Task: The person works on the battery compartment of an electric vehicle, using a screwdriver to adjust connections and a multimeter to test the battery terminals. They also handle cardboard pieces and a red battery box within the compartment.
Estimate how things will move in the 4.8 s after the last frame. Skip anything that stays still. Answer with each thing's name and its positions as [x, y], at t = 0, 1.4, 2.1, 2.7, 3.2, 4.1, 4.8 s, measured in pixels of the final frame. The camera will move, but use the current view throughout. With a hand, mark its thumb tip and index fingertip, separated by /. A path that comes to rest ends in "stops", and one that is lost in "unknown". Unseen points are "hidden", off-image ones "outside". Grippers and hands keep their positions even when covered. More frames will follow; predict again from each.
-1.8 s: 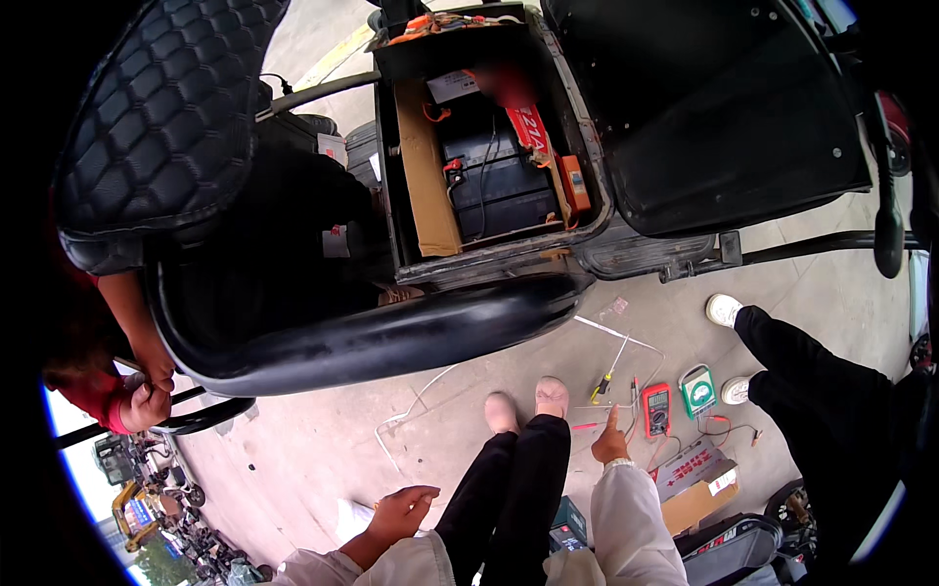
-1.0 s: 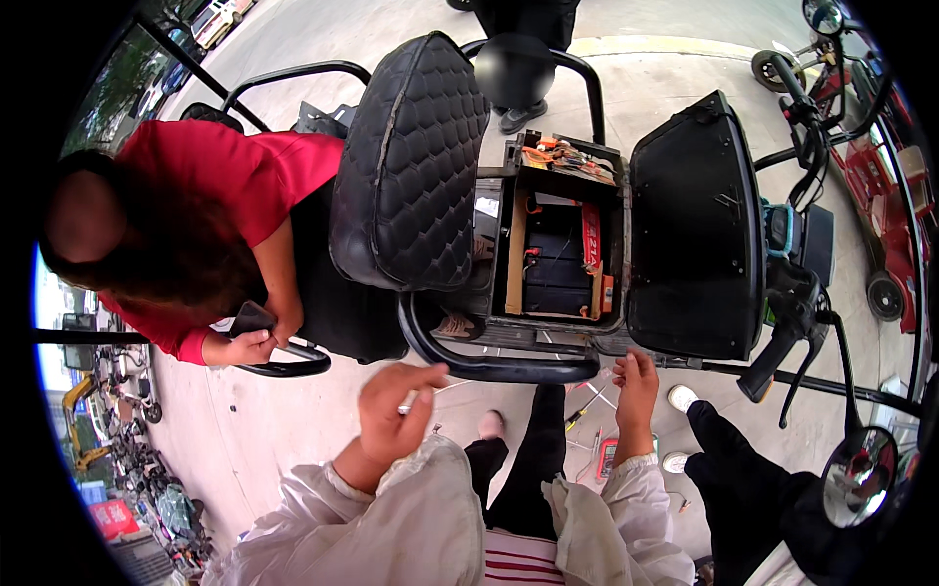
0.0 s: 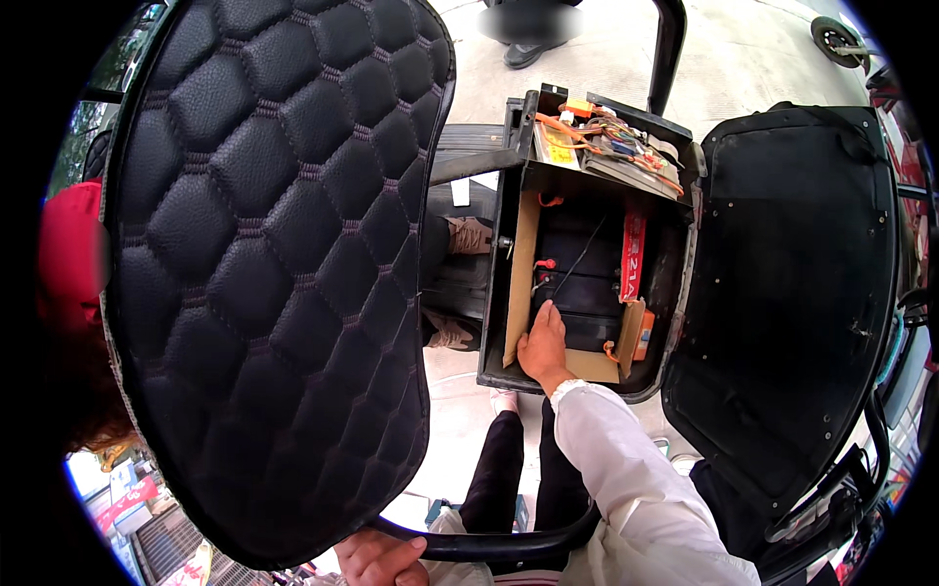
left hand: [406, 565]/[407, 541] [419, 543]/[424, 546] [406, 558]/[419, 545] [408, 566]/[416, 545] [407, 564]/[410, 543] [400, 539]/[404, 520] [535, 294]/[499, 263]
right hand: [526, 334]/[551, 302] [611, 296]/[594, 309] [562, 326]/[575, 297] [583, 335]/[598, 297] [552, 343]/[551, 311] [627, 344]/[643, 320] [597, 335]/[624, 297]

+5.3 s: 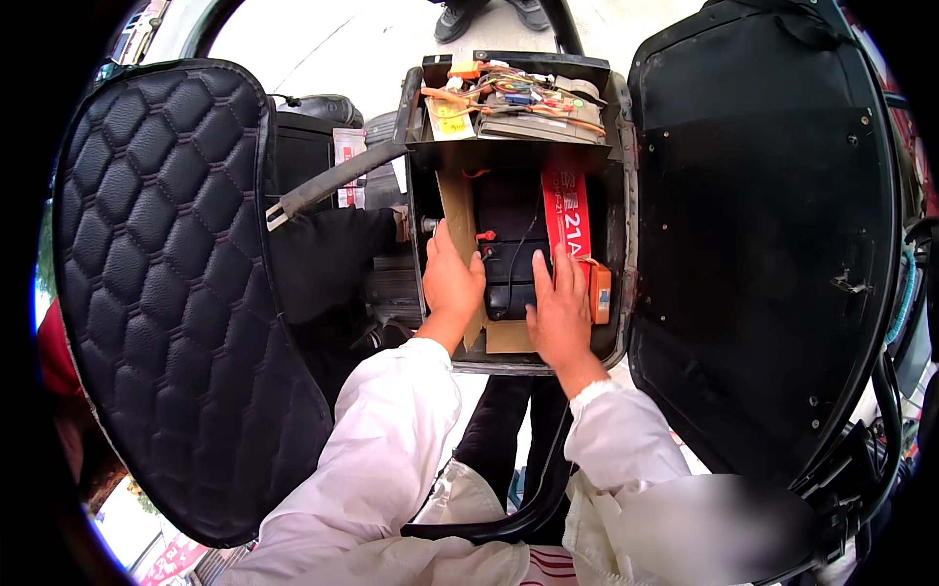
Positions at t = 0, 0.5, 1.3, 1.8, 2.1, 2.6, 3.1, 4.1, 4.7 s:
red cardboard battery box: [512, 256] [510, 258] [526, 258] [520, 256] [525, 252] [534, 253] stops
left hand: [474, 258]/[441, 218] [466, 264]/[459, 219] [488, 272]/[474, 224] [459, 241]/[436, 201] [456, 236]/[438, 190] [456, 235]/[436, 190] [454, 240]/[438, 190] [463, 241]/[438, 192] [515, 249]/[500, 201]
right hand: [541, 307]/[544, 256] [528, 235]/[523, 196] [539, 265]/[552, 221] [503, 180]/[492, 158] [492, 187]/[478, 165] [482, 192]/[469, 157] [483, 198]/[470, 164] [486, 187]/[479, 177] [540, 249]/[552, 200]

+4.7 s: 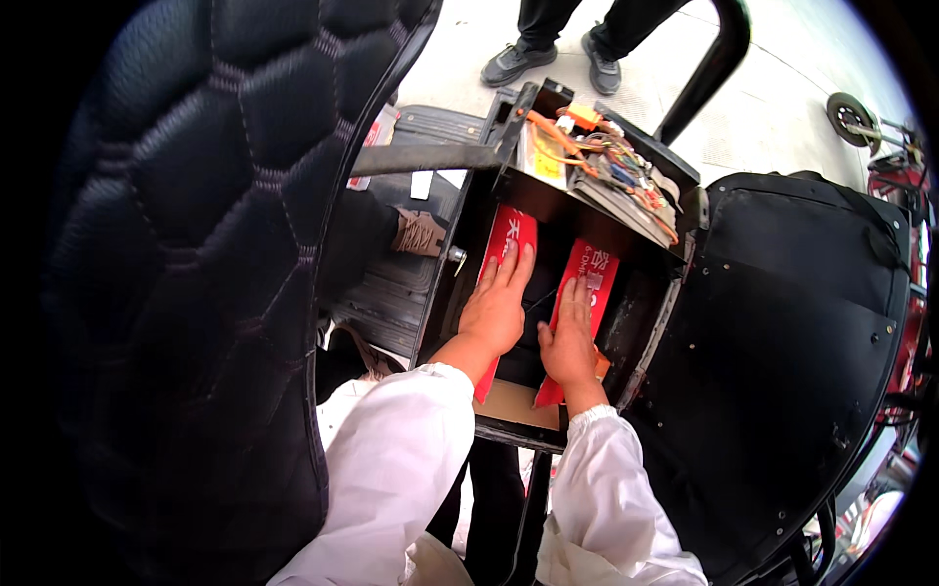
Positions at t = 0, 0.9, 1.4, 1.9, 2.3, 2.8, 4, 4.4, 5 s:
left hand: [523, 307]/[529, 254] [513, 349]/[491, 285] [481, 347]/[466, 311] [503, 352]/[512, 307] [487, 342]/[511, 305] [508, 363]/[516, 300] [536, 489]/[536, 440] [455, 574]/[467, 533] outside/[465, 546]
right hand: [549, 317]/[581, 274] [540, 346]/[570, 310] [463, 384]/[463, 387] [547, 361]/[560, 318] [541, 357]/[550, 317] [527, 365]/[562, 315] [532, 219]/[546, 200] [551, 212]/[575, 192] [527, 247]/[541, 222]

